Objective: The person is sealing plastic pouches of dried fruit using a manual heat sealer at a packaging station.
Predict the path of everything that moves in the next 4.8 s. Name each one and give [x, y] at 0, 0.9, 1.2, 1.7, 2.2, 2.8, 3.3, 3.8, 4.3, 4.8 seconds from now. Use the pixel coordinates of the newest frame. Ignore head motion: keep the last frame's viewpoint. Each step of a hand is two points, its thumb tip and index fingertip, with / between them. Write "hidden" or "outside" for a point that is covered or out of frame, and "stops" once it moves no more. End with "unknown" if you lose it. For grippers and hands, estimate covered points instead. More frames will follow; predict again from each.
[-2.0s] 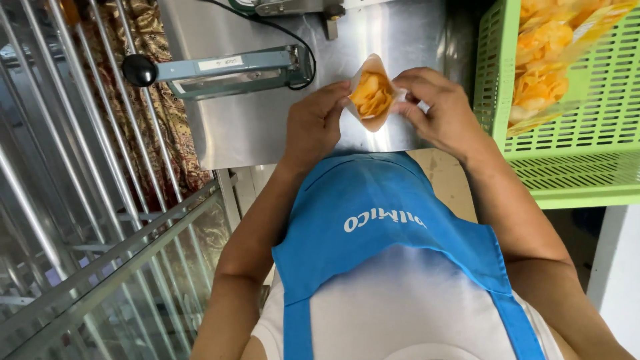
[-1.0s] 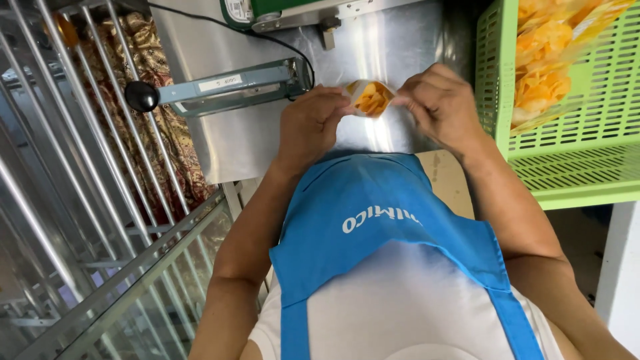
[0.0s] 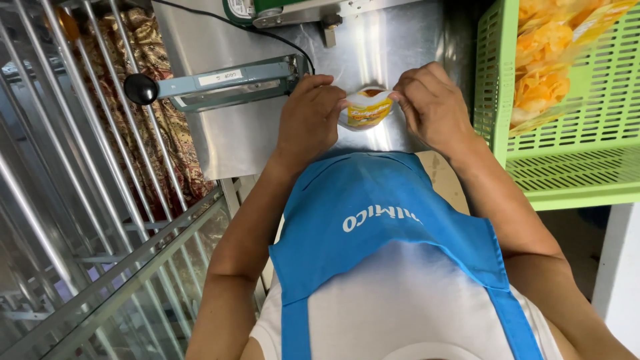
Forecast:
white taro chips pouch: [367, 108] [365, 103] [364, 102] [363, 99] [368, 101] [371, 101] [410, 60] [401, 64] [364, 75] [238, 52]
left hand: [345, 102]/[345, 95] [348, 103]/[350, 106] [349, 101]/[355, 105] [362, 100]/[355, 103] [360, 103]/[359, 104] [345, 109]/[334, 106] [367, 58]/[377, 43] [363, 54]/[366, 58] [330, 71]/[327, 84] [195, 160]/[204, 110]
right hand: [391, 93]/[398, 88] [382, 97]/[382, 100] [379, 98]/[378, 102] [371, 100]/[380, 101] [380, 101]/[392, 103] [405, 98]/[422, 95] outside/[489, 18] unknown

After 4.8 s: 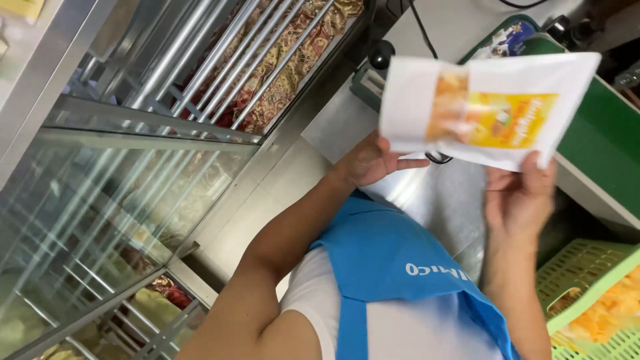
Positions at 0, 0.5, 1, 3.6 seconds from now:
white taro chips pouch: [485, 110] [387, 61] outside hidden
blue-grey manual heat sealer: [378, 88] [378, 88] [378, 88] [373, 136]
left hand: [384, 136]/[417, 112] [370, 81]/[363, 52] outside [375, 190]/[357, 172]
right hand: [533, 153]/[536, 138] [400, 128]/[408, 118] [504, 229]/[503, 217] unknown

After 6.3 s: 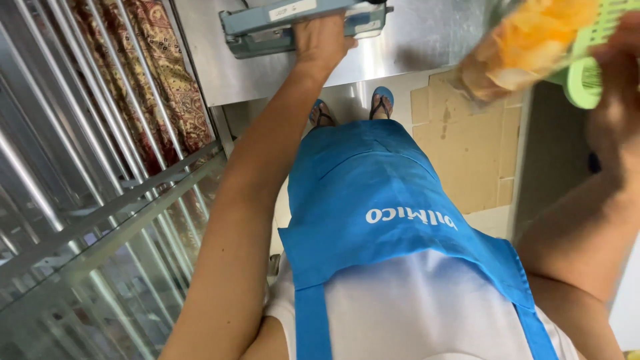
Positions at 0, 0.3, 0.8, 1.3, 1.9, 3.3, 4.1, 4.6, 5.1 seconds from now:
clear chips pouch with yellow label: [525, 45] [438, 14] [425, 31] [423, 26] [375, 34] [339, 46] [339, 42] outside outside
left hand: [354, 40]/[342, 19] [349, 66]/[352, 29] [287, 14]/outside [154, 25]/[153, 1] [336, 85]/[318, 45] [330, 78]/[308, 37] [333, 70]/[329, 52] outside outside
right hand: [612, 51]/[606, 55] [474, 31]/[471, 28] [445, 47]/[448, 47] [453, 34]/[455, 39] [403, 49]/[405, 45] [350, 76]/[362, 29] [353, 62]/[352, 51] outside outside

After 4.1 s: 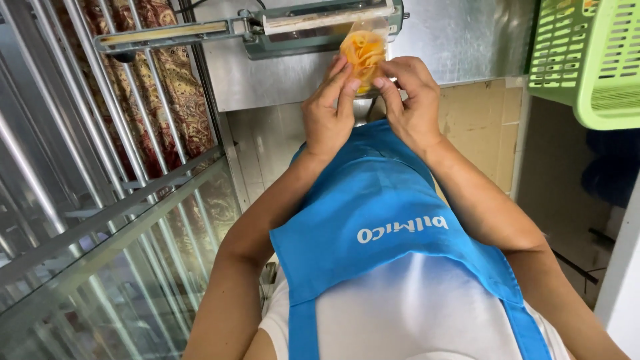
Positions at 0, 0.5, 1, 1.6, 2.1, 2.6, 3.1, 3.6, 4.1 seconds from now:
clear chips pouch with yellow label: [364, 56] [435, 17] outside outside outside outside outside outside outside
left hand: [355, 82]/[351, 65] [424, 9]/outside outside outside outside outside outside outside outside
right hand: [377, 76]/[376, 66] [448, 8]/[449, 2] outside outside unknown

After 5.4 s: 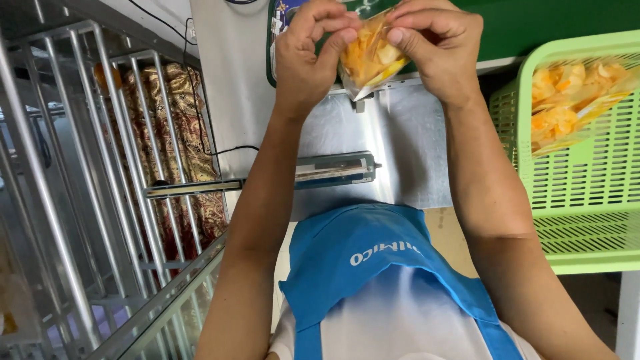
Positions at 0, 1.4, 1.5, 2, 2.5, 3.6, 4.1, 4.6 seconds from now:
clear chips pouch with yellow label: [373, 54] [379, 56] [378, 59] [387, 64] [384, 60] [385, 80] [390, 122] [352, 140]
left hand: [353, 32]/[344, 10] [375, 33]/[374, 36] [371, 32]/[367, 29] [381, 37]/[384, 16] [371, 34]/[376, 36] [375, 64]/[369, 69] [373, 122]/[366, 124] unknown
right hand: [386, 30]/[392, 26] [394, 30]/[420, 14] [392, 30]/[415, 19] [394, 34]/[396, 27] [399, 34]/[398, 31] [405, 56]/[411, 53] [408, 108]/[399, 108] unknown

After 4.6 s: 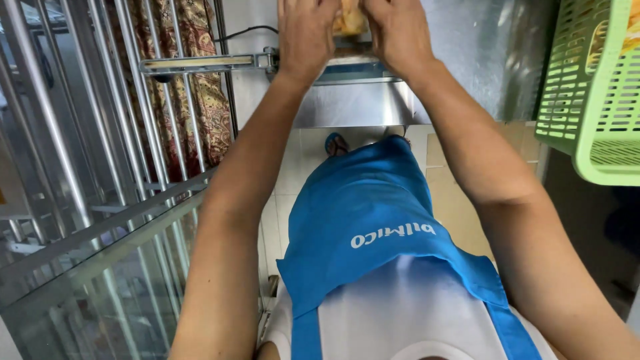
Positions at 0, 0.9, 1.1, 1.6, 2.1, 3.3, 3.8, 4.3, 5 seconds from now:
clear chips pouch with yellow label: outside [337, 32] [337, 31] [334, 49] [352, 53] [345, 72] [361, 60] [353, 67] [348, 72]

